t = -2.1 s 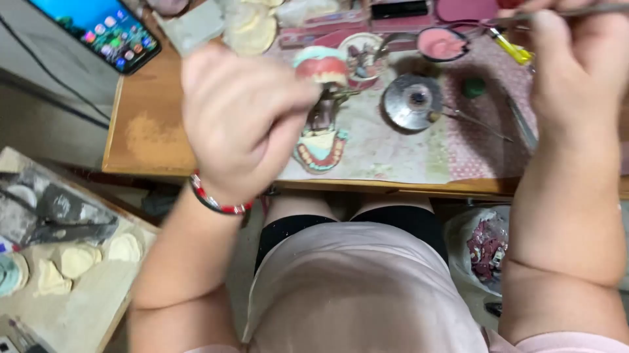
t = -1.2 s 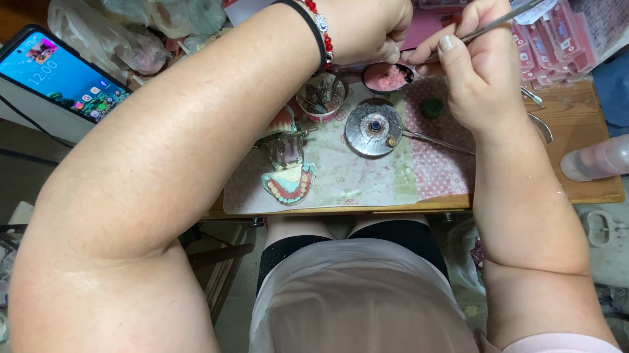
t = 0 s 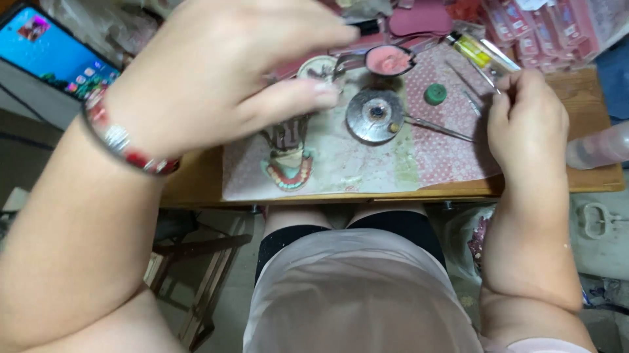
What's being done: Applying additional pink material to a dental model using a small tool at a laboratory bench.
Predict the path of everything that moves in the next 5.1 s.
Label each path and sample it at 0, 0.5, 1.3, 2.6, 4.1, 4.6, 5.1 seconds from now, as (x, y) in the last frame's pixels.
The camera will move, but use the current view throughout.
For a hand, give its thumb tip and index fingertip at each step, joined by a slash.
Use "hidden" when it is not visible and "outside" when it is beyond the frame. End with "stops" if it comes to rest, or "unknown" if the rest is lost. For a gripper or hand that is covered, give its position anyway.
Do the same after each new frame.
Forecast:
dental model on brass articulator: (288, 147) (293, 130) (315, 156) (188, 137) (284, 145) stops
metal wax spatula with spoon tip: (440, 128) (440, 128) (440, 128) (440, 128) (455, 125) (441, 108) (442, 100)
slim metal carving tool: (482, 75) (457, 109) (457, 109) (457, 109) (457, 109) (457, 109) hidden
round metal alcohol burner: (374, 115) (374, 115) (374, 115) (374, 115) (374, 115) (378, 93) (378, 92)
left hand: (340, 92)/(342, 46) (262, 90)/(274, 87) (290, 166)/(286, 130) (220, 179)/(120, 140) (305, 178)/(249, 120) (302, 177)/(241, 114) (303, 176)/(244, 112)
right hand: (507, 93)/(506, 87) (323, 197)/(329, 144) (300, 199)/(317, 159) (225, 225)/(231, 160) (460, 136)/(449, 109) (395, 120)/(434, 108) (426, 91)/(416, 87)

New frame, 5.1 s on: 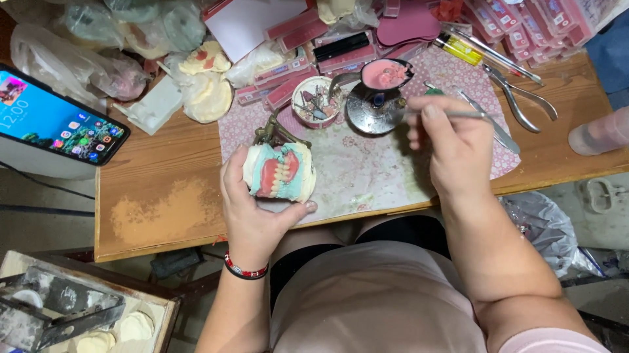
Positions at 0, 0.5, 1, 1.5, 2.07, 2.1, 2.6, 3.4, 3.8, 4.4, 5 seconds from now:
dental model on brass articulator: (279, 169) (280, 169) (289, 174) (291, 178) (296, 176) stops
metal wax spatula with spoon tip: (444, 114) (434, 105) (438, 106) (437, 109) (438, 108) (438, 108) (437, 110) stops
left hand: (312, 205)/(244, 151) (310, 204)/(246, 151) (313, 204)/(256, 159) (312, 201)/(264, 165) (315, 202)/(270, 162) (315, 202)/(270, 161) (317, 203)/(265, 151) stops
right hand: (427, 107)/(415, 103) (442, 97)/(426, 96) (447, 98)/(427, 96) (448, 100)/(429, 97) stops

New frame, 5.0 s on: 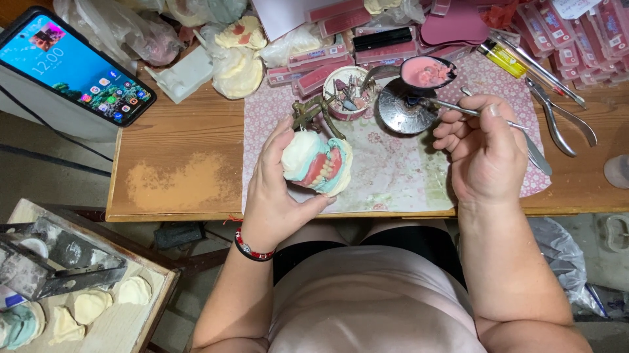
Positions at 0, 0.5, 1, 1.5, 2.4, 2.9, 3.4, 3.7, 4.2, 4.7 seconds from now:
dental model on brass articulator: (317, 157) (317, 157) (317, 157) (316, 157) (316, 156) (316, 157) (308, 155) (307, 162) (310, 173) (308, 175)
metal wax spatula with spoon tip: (472, 113) (472, 113) (472, 113) (474, 113) (476, 113) (476, 113) (475, 113) (476, 129) (396, 175) (390, 180)
left hand: (333, 195)/(292, 134) (333, 195)/(292, 134) (334, 194)/(292, 134) (332, 194)/(290, 133) (332, 195)/(290, 133) (332, 194)/(290, 132) (327, 192)/(278, 127) (327, 196)/(277, 132) (329, 204)/(282, 148) (326, 209)/(281, 151)
right hand: (485, 108)/(466, 105) (486, 108)/(465, 105) (486, 108)/(466, 106) (487, 108)/(468, 105) (488, 107)/(470, 106) (487, 109)/(471, 107) (488, 108)/(470, 107) (483, 119)/(464, 126) (416, 171)/(399, 170) (407, 177)/(394, 176)

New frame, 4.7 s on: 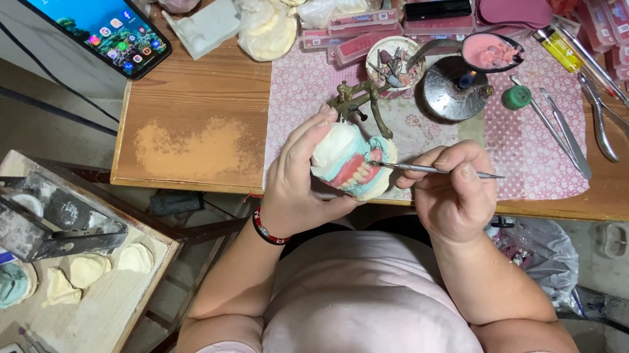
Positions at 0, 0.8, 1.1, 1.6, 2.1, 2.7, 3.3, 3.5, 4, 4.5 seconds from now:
metal wax spatula with spoon tip: (437, 171) (439, 169) (439, 165) (438, 173) (438, 189) (430, 184) (433, 188) (426, 186) (425, 197) (425, 211)
right hand: (459, 170)/(442, 167) (464, 164)/(444, 165) (464, 163)/(446, 161) (462, 176)/(439, 169) (462, 203)/(434, 188) (449, 201)/(426, 182) (451, 207)/(430, 185) (442, 207)/(423, 184) (435, 221)/(416, 189) (437, 241)/(416, 204)

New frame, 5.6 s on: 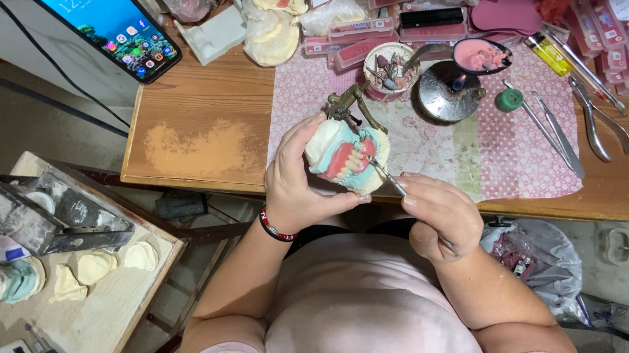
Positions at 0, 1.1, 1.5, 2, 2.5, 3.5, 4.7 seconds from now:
dental model on brass articulator: (346, 151) (310, 129) (279, 119) (326, 136) (332, 140) stops
metal wax spatula with spoon tip: (411, 201) (508, 131) (506, 116) (519, 118) (550, 94) (554, 101) (422, 163)
left hand: (369, 194)/(312, 124) (340, 175)/(271, 109) (317, 159)/(236, 104) (352, 174)/(290, 108) (355, 181)/(299, 115) (357, 180)/(299, 115) (352, 175)/(301, 124)
right hand: (421, 233)/(405, 202) (514, 128)/(500, 120) (517, 113)/(507, 109) (539, 113)/(518, 111) (571, 82)/(542, 85) (574, 93)/(546, 96) (441, 164)/(425, 158)

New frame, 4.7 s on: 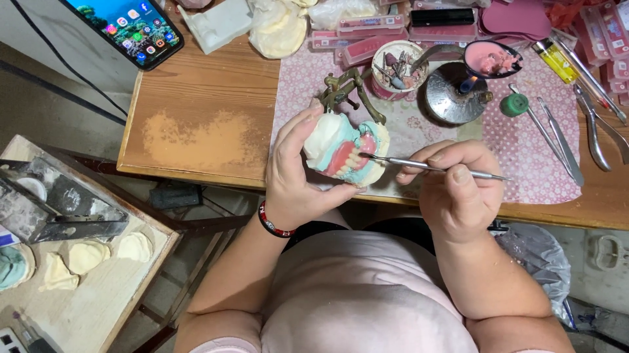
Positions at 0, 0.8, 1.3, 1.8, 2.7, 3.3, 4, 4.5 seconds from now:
metal wax spatula with spoon tip: (434, 168) (432, 174) (431, 172) (433, 164) (442, 157) (440, 176) (578, 123) (466, 158)
right hand: (454, 170)/(437, 163) (451, 176)/(432, 170) (453, 172)/(433, 168) (454, 167)/(432, 159) (460, 159)/(442, 153) (450, 188)/(437, 175) (581, 116)/(566, 108) (414, 196)/(446, 160)

